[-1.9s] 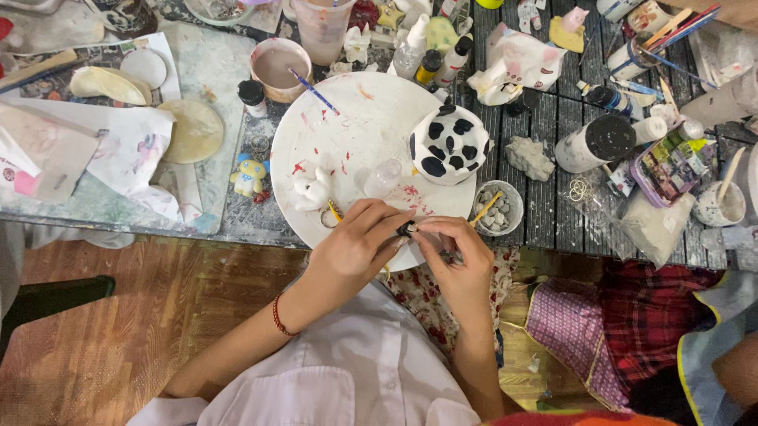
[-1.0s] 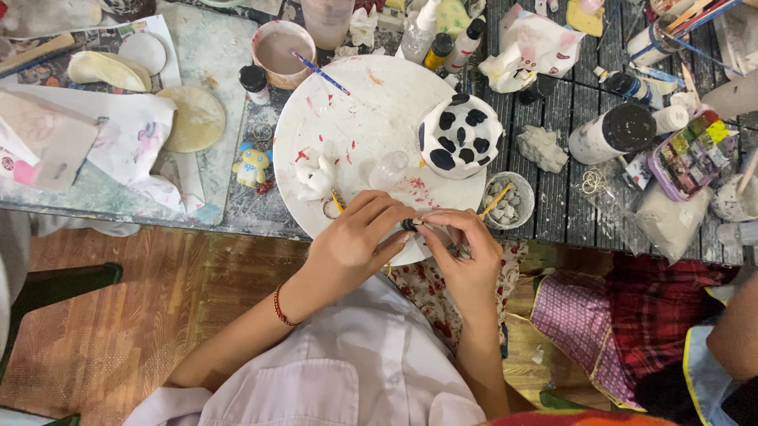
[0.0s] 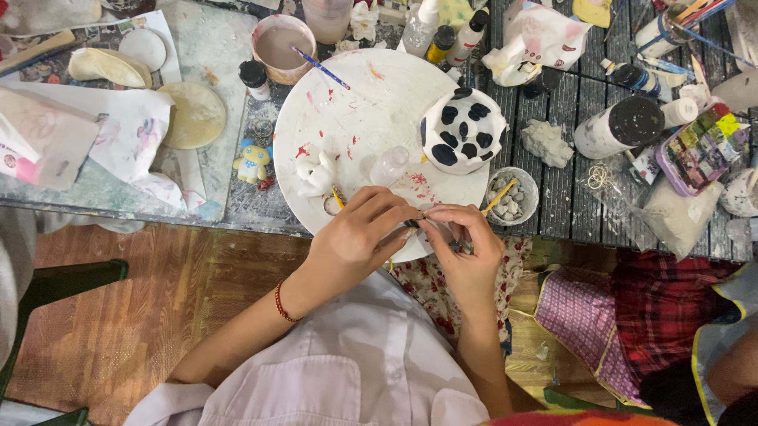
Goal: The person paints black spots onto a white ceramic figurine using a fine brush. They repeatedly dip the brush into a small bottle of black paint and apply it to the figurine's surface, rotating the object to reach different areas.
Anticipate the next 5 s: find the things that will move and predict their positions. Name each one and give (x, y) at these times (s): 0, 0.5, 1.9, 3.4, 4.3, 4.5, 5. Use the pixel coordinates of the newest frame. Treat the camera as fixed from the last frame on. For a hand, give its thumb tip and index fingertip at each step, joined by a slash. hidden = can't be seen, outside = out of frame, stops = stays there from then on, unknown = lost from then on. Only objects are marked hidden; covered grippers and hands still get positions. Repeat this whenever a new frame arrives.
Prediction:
clear glue bottle with red and white label: (390, 166) (390, 166) (561, 244) (461, 218) stops
right hand: (421, 224)/(437, 213) (460, 205)/(467, 198) (592, 252)/(577, 215) (464, 231)/(458, 208) stops

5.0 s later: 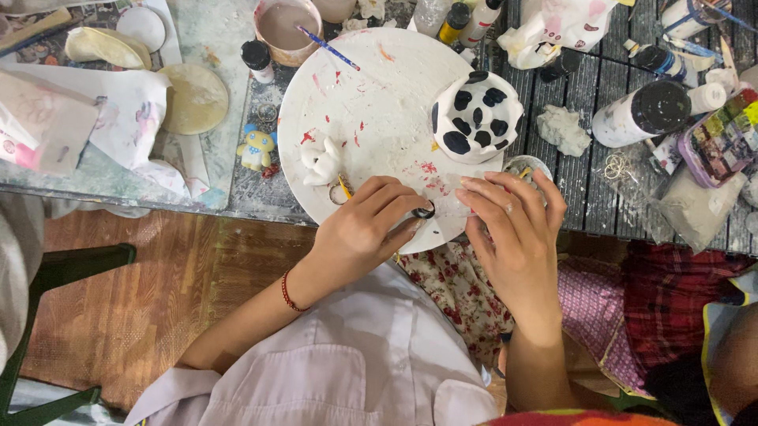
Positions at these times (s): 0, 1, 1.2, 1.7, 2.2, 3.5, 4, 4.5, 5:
clear glue bottle with red and white label: (467, 206) (466, 204) (466, 204) (465, 206) (472, 208) (482, 182) (420, 147) stops
right hand: (469, 217)/(464, 193) (471, 213)/(462, 191) (472, 214)/(463, 192) (469, 216)/(465, 192) (464, 220)/(472, 195) (462, 192)/(518, 167) (414, 166)/(443, 114) (448, 151)/(488, 98) (358, 93)/(364, 42)

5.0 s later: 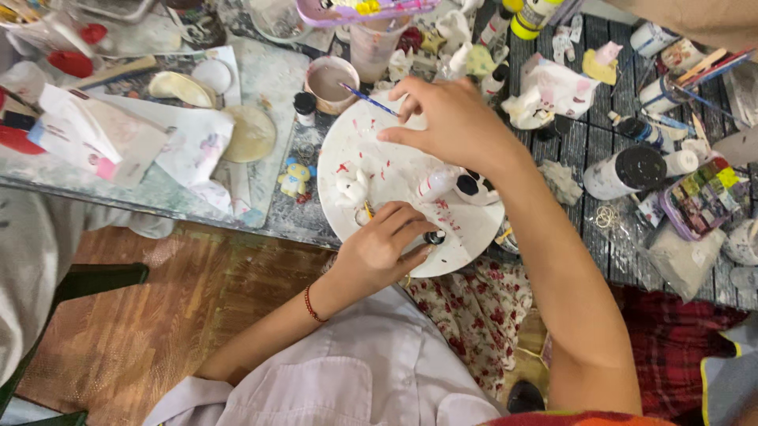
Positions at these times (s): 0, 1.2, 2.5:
small black figurine: (435, 237) (435, 234) (521, 187)
blue paintbrush: (370, 99) (373, 67) (627, 259)
left hand: (427, 251)/(435, 229) (427, 250)/(435, 227) (498, 221)/(509, 201)
right hand: (387, 139)/(395, 100) (401, 77)/(387, 63) (681, 320)/(661, 317)

